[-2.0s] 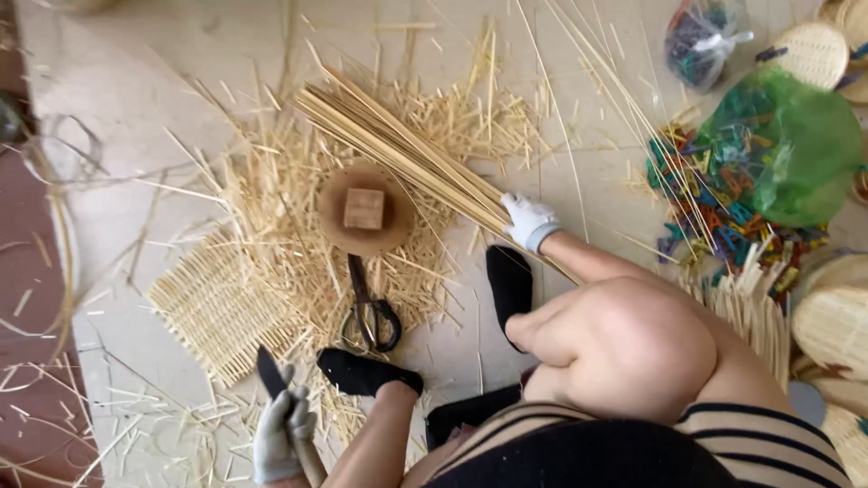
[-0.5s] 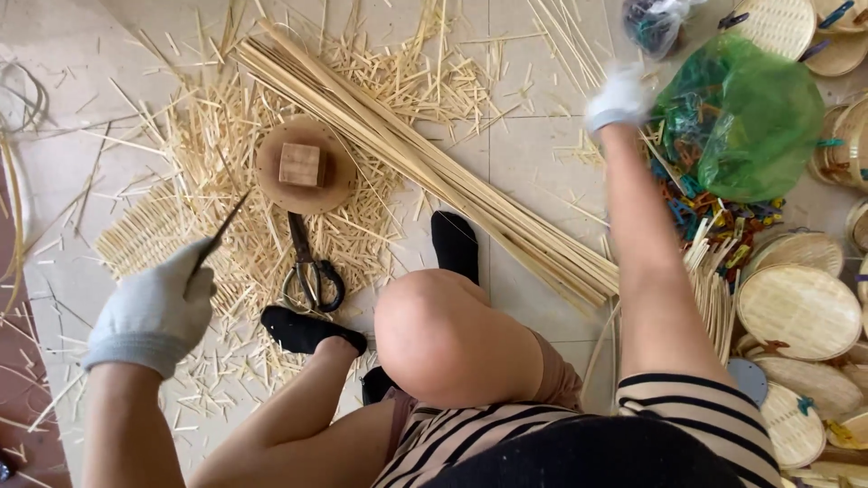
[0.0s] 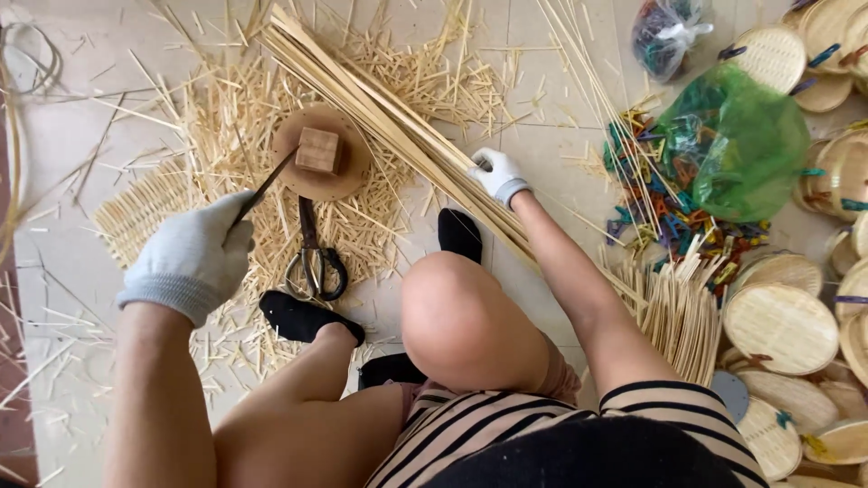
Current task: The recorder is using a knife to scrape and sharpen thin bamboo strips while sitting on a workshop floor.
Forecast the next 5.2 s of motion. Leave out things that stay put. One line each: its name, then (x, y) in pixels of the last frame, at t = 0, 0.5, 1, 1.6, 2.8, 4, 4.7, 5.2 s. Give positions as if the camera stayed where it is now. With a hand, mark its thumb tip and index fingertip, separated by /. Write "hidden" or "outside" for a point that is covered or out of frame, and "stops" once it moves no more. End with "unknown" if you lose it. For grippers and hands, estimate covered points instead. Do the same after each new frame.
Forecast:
knife with dark blade and wooden handle: (248, 206) (230, 202) (112, 225) (126, 415) (254, 481) (285, 472) (276, 461) (274, 443)
thin bamboo strip: (454, 153) (487, 144) (587, 168) (320, 254) (240, 277) (291, 266) (312, 261) (290, 283)
left hand: (249, 227)/(253, 198) (237, 220)/(232, 173) (149, 219)/(98, 176) (141, 396)/(159, 368) outside/(266, 407) outside/(294, 423) (285, 487)/(280, 427) (271, 452)/(280, 377)
right hand: (469, 170)/(472, 164) (499, 149)/(503, 150) (536, 148)/(531, 141) (271, 318)/(241, 303) (284, 430)/(253, 425) (294, 466)/(268, 465) (281, 464)/(263, 458) (252, 434)/(225, 404)

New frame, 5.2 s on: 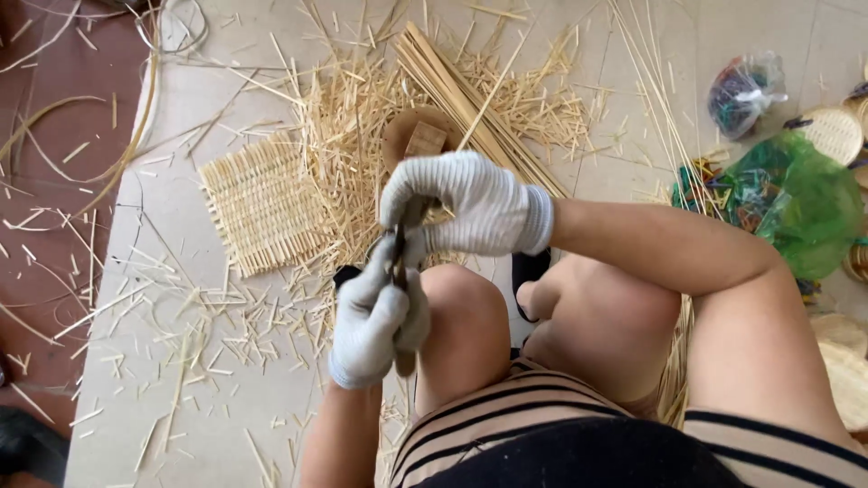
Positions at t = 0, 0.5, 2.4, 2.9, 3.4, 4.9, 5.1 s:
knife with dark blade and wooden handle: (400, 291) (360, 287) (323, 51) (248, 49) (385, 138) (318, 129) (397, 127)
thin bamboo strip: (468, 136) (481, 117) outside outside outside (486, 5) outside
thin bamboo strip: hidden hidden outside outside (154, 21) (247, 9) outside
left hand: (401, 293)/(413, 240) (368, 309)/(341, 247) outside outside (368, 27)/(382, 8) (310, 50)/(305, 7) (403, 57)/(400, 15)
right hand: (404, 257)/(391, 225) (405, 213)/(409, 204) unknown

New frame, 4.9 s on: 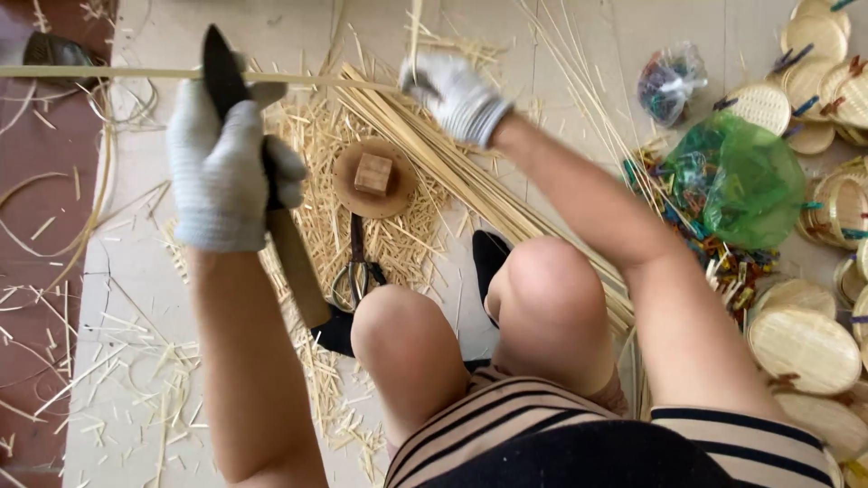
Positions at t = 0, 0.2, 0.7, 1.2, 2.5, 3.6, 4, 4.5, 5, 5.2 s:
knife with dark blade and wooden handle: (264, 176) (348, 162) (372, 191) (355, 195) (326, 247) (296, 305) (363, 301) (271, 283) (377, 285) (327, 275)
thin bamboo strip: (414, 41) (400, 35) (474, 51) (455, 67) (395, 102) (423, 105) (417, 145) (409, 191) (443, 152) (462, 129)
thin bamboo strip: (176, 75) (193, 42) (246, 118) (252, 120) (179, 218) (211, 274) (206, 238) (197, 171) stops
left hand: (244, 104)/(235, 64) (342, 96)/(335, 58) (373, 138)/(375, 124) (356, 145)/(356, 135) (311, 205)/(312, 195) (285, 255)/(284, 249) (369, 257)/(380, 246) (263, 243)/(287, 233) (388, 238)/(391, 233) (327, 248)/(334, 223)
right hand: (408, 75)/(404, 76) (413, 79)/(404, 91) (455, 61)/(446, 69) (439, 111)/(434, 113) (358, 159)/(353, 159) (384, 157)/(375, 153) (415, 154)/(404, 152) (554, 114)/(554, 95) (345, 227)/(332, 220) (379, 227)/(357, 220)

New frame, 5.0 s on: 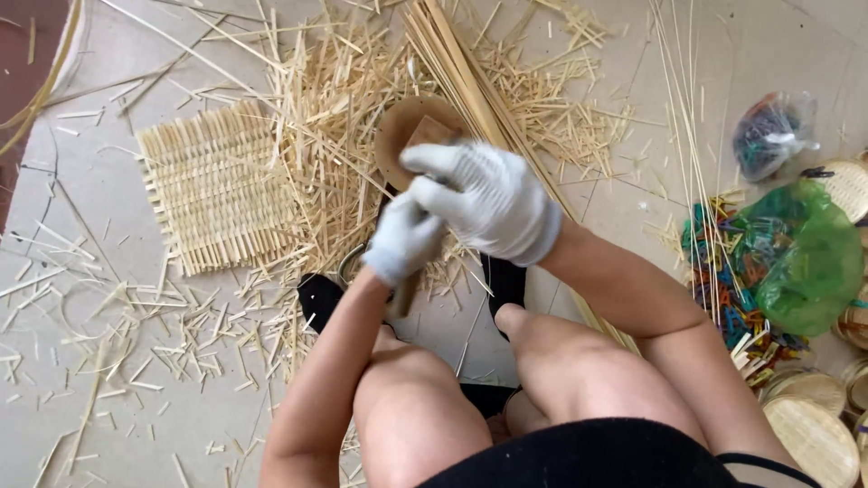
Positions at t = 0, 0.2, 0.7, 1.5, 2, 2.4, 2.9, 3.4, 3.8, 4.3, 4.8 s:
knife with dark blade and wooden handle: (411, 251) (379, 242) (429, 283) (437, 290) (429, 269) (379, 218) (356, 201) (369, 200) (364, 206) (438, 238) (419, 219)
thin bamboo strip: (562, 137) (612, 123) (584, 105) (585, 102) (583, 114) (532, 174) (468, 153) (454, 145) (445, 151) (421, 151) (399, 126)
left hand: (437, 203)/(436, 196) (392, 214)/(394, 178) (426, 286)/(452, 235) (434, 296)/(460, 250) (425, 259)/(450, 226) (329, 169)/(416, 145) (321, 150)/(377, 127) (363, 150)/(403, 149) (366, 154)/(402, 147) (416, 162)/(445, 181) (387, 152)/(418, 202)
right hand: (426, 198)/(416, 188) (461, 206)/(445, 195) (470, 251)/(467, 226) (476, 262)/(473, 237) (461, 234)/(457, 215) (481, 174)/(466, 143) (483, 164)/(469, 141) (487, 167)/(472, 143) (477, 172)/(466, 149) (476, 170)/(459, 147) (473, 166)/(466, 147)

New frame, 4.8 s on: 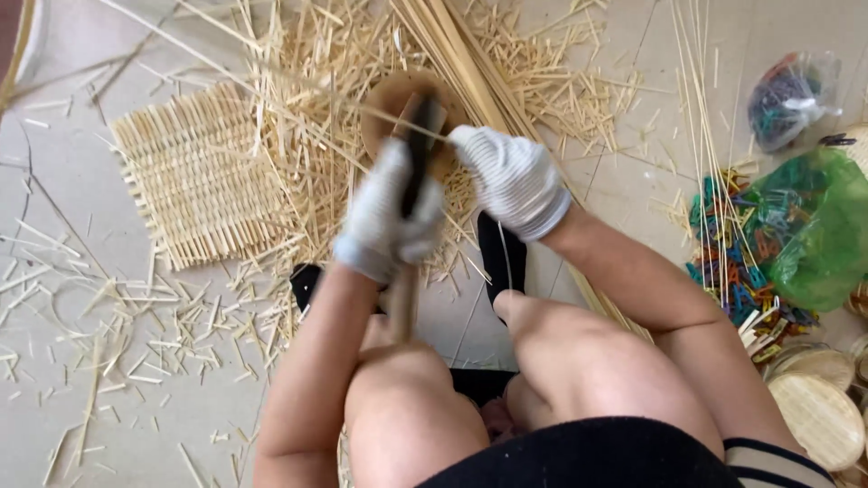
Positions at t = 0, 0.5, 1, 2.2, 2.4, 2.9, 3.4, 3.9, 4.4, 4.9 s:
knife with dark blade and wooden handle: (410, 217) (366, 205) (435, 246) (325, 218) (399, 231) (400, 228) (413, 246) (413, 246) (392, 226) (400, 221)
thin bamboo strip: (387, 117) (397, 119) (380, 106) (495, 167) (467, 170) (525, 155) (519, 160) (521, 161) (528, 155) (503, 150)
left hand: (375, 145)/(409, 199) (349, 136)/(394, 179) (444, 178)/(470, 183) (299, 168)/(335, 169) (377, 175)/(402, 216) (405, 204)/(412, 155) (390, 197)/(426, 246) (391, 202)/(434, 205) (363, 175)/(402, 231) (391, 173)/(422, 193)
right hand: (466, 159)/(459, 139) (486, 146)/(476, 133) (435, 159)/(452, 122) (625, 190)/(632, 181) (513, 181)/(516, 166) (447, 172)/(453, 155) (454, 172)/(442, 162) (458, 175)/(446, 168) (466, 164)/(456, 154) (473, 153)/(467, 144)

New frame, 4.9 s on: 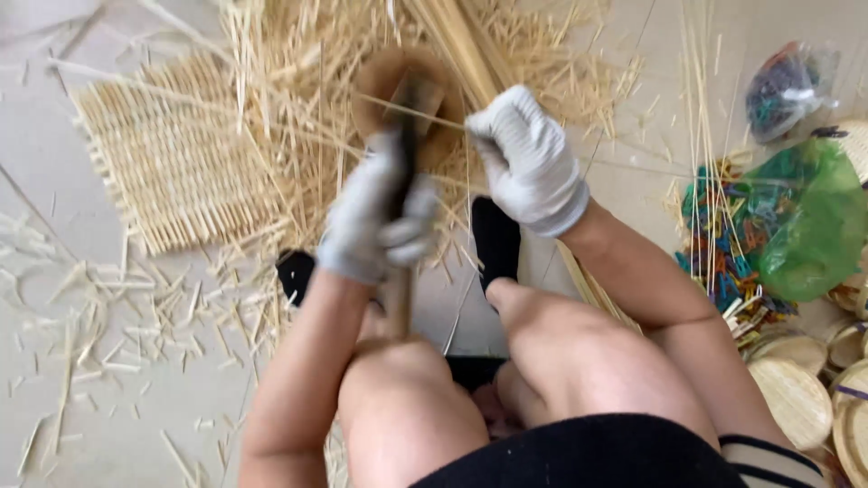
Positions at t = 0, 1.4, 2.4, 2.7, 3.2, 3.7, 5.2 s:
knife with dark blade and wooden handle: (400, 210) (430, 225) (434, 226) (434, 227) (423, 215) (441, 276) (293, 219)
thin bamboo strip: (509, 136) (382, 110) (392, 105) (385, 100) (376, 95) (434, 78) (385, 179)
left hand: (391, 159)/(423, 180) (407, 152)/(436, 195) (422, 155)/(452, 166) (424, 155)/(454, 179) (414, 148)/(448, 163) (497, 231)/(503, 206) (255, 169)/(293, 156)
right hand: (477, 139)/(471, 128) (478, 139)/(472, 130) (475, 138)/(473, 131) (475, 142)/(473, 137) (486, 144)/(482, 130) (483, 143)/(491, 135) (543, 195)/(532, 189)

